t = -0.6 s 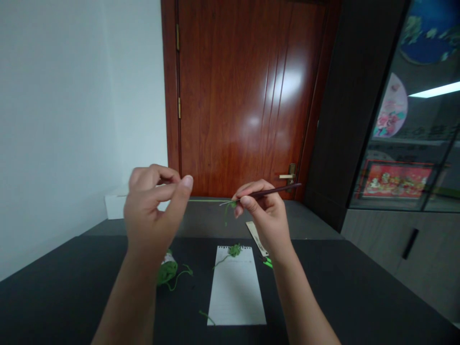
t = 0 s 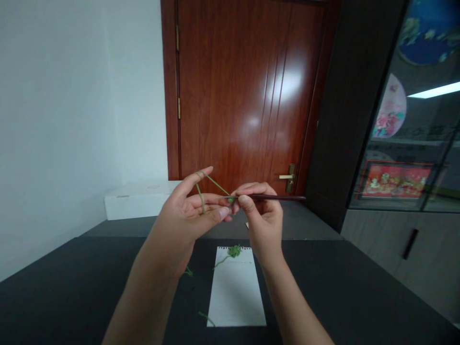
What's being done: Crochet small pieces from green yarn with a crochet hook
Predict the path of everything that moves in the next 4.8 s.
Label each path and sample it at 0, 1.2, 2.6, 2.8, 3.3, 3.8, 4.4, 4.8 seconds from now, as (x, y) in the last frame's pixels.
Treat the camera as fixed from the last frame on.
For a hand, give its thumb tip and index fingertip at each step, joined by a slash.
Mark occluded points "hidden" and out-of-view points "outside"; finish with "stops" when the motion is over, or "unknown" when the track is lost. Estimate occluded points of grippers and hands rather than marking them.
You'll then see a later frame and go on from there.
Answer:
dark-handled crochet hook: (264, 197) (257, 195) (252, 200) (252, 205) (255, 199) (268, 197) (274, 215) (269, 234)
left hand: (235, 206)/(213, 170) (232, 205)/(214, 169) (233, 202)/(211, 170) (233, 203)/(211, 170) (234, 204)/(213, 176) (235, 204)/(214, 176) (230, 201)/(209, 172) (225, 200)/(202, 171)
right hand: (240, 195)/(243, 199) (240, 195)/(238, 201) (238, 195)/(236, 198) (237, 196)/(235, 201) (243, 196)/(239, 199) (258, 196)/(253, 198) (247, 207)/(244, 206) (240, 216)/(236, 211)

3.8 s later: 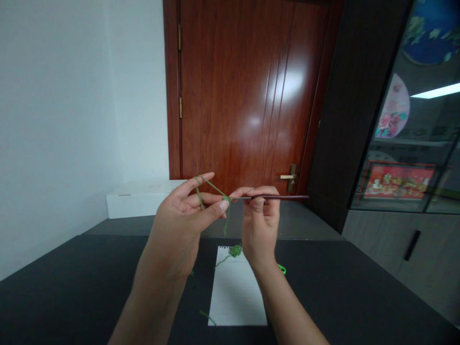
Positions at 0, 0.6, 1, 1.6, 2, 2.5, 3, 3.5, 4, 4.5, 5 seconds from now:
dark-handled crochet hook: (269, 196) (275, 214) (269, 233) (270, 209) (248, 195) (246, 191) (248, 197) (249, 235) (277, 204) (280, 218) (263, 192)
small green crochet piece with working yarn: (227, 200) (225, 199) (224, 198) (229, 197) (233, 197) (239, 200) (230, 193) (236, 198) (230, 199) stops
left hand: (235, 203)/(214, 175) (230, 200)/(209, 171) (225, 199)/(202, 170) (232, 199)/(205, 170) (232, 199)/(215, 177) unknown
right hand: (258, 195)/(254, 198) (248, 206)/(244, 205) (240, 215)/(236, 210) (248, 202)/(248, 203) (250, 191)/(242, 199) (249, 190)/(240, 197) (245, 189)/(237, 195) (232, 210)/(233, 212) (254, 199)/(249, 203) (251, 204)/(245, 208) (255, 187)/(251, 199)

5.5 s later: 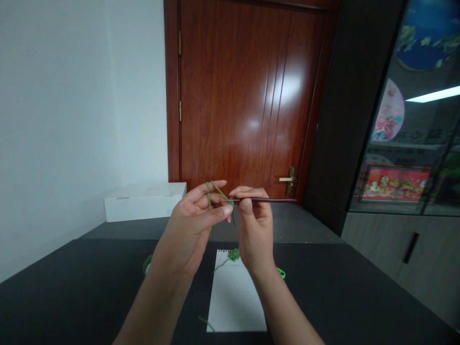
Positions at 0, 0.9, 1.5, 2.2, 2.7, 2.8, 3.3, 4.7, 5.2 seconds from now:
dark-handled crochet hook: (259, 200) (251, 200) (253, 196) (256, 199) (255, 200) (255, 200) (259, 216) (253, 198) (249, 199)
small green crochet piece with working yarn: (231, 203) (230, 205) (231, 210) (232, 213) (225, 207) (224, 206) (229, 205) (229, 210) (227, 209)
left hand: (235, 207)/(226, 184) (235, 210)/(221, 179) (232, 214)/(230, 180) (230, 217)/(237, 193) (225, 210)/(225, 186) (226, 210)/(224, 185) (234, 208)/(207, 164) (232, 214)/(222, 177) (233, 215)/(219, 173)
right hand: (245, 197)/(242, 199) (244, 198)/(239, 200) (253, 192)/(247, 203) (257, 191)/(253, 207) (253, 196)/(244, 211) (251, 196)/(244, 210) (234, 205)/(236, 207) (252, 192)/(249, 203) (245, 194)/(243, 206)

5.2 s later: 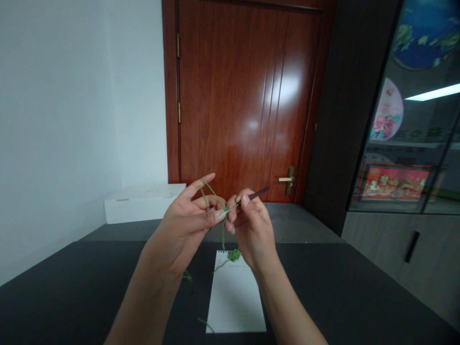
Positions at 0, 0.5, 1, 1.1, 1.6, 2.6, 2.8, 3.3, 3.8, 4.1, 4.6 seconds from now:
dark-handled crochet hook: (247, 199) (253, 202) (255, 200) (253, 201) (248, 199) (251, 200) (251, 200) (252, 198) (252, 199) (252, 197) (265, 196)
left hand: (230, 216)/(217, 175) (230, 209)/(204, 168) (229, 207)/(208, 172) (229, 208)/(207, 172) (228, 208)/(210, 174) (229, 205)/(212, 177) (229, 206)/(211, 178) (227, 206)/(203, 173) (227, 207)/(200, 168) (227, 209)/(206, 173) (225, 205)/(207, 173)
right hand: (242, 195)/(240, 207) (238, 200)/(243, 201) (241, 198)/(244, 199) (240, 198)/(243, 200) (241, 197)/(242, 199) (240, 196)/(243, 198) (240, 197)/(243, 199) (240, 196)/(242, 198) (241, 196)/(241, 199) (249, 194)/(247, 199) (254, 197)/(254, 198)

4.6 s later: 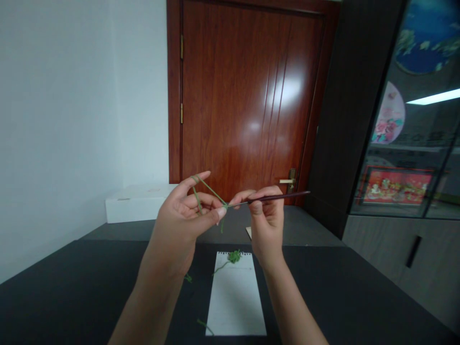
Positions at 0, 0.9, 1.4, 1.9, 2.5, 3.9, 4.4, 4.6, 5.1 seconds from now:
dark-handled crochet hook: (268, 198) (263, 217) (255, 221) (264, 202) (246, 202) (251, 199) (264, 195) (267, 196) (262, 225)
small green crochet piece with working yarn: (226, 207) (235, 203) (228, 201) (225, 203) (226, 203) (231, 210) (230, 207) stops
left hand: (229, 207)/(211, 175) (234, 202)/(213, 172) (231, 202)/(216, 182) (228, 202)/(210, 171) (231, 205)/(218, 176) (236, 214)/(229, 181) (233, 209)/(227, 183) (232, 208)/(226, 184) (232, 204)/(220, 180)
right hand: (257, 199)/(257, 200) (240, 206)/(237, 207) (233, 209)/(236, 213) (248, 200)/(244, 203) (238, 196)/(242, 204) (250, 196)/(248, 201) (257, 195)/(255, 198) (258, 196)/(258, 199) (238, 211)/(234, 212)

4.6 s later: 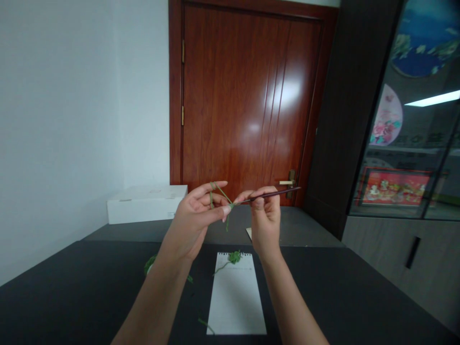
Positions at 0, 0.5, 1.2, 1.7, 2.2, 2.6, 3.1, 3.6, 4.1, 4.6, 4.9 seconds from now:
dark-handled crochet hook: (266, 196) (261, 223) (266, 212) (249, 199) (265, 211) (268, 201) (259, 199) (268, 197) (272, 221) (263, 211) (245, 239)
left hand: (233, 207)/(227, 185) (233, 204)/(222, 180) (231, 203)/(221, 180) (235, 205)/(228, 183) (237, 212)/(239, 187) (232, 215)/(237, 184) (238, 214)/(236, 185) (235, 208)/(232, 188) (235, 206)/(229, 187) (234, 199)/(221, 179) (235, 201)/(223, 181)
right hand: (258, 195)/(257, 198) (239, 210)/(235, 211) (246, 206)/(240, 208) (242, 194)/(245, 202) (247, 207)/(247, 210) (264, 198)/(261, 203) (251, 199)/(248, 202) (263, 195)/(260, 199) (247, 212)/(243, 213) (246, 202)/(247, 207) (235, 213)/(231, 216)

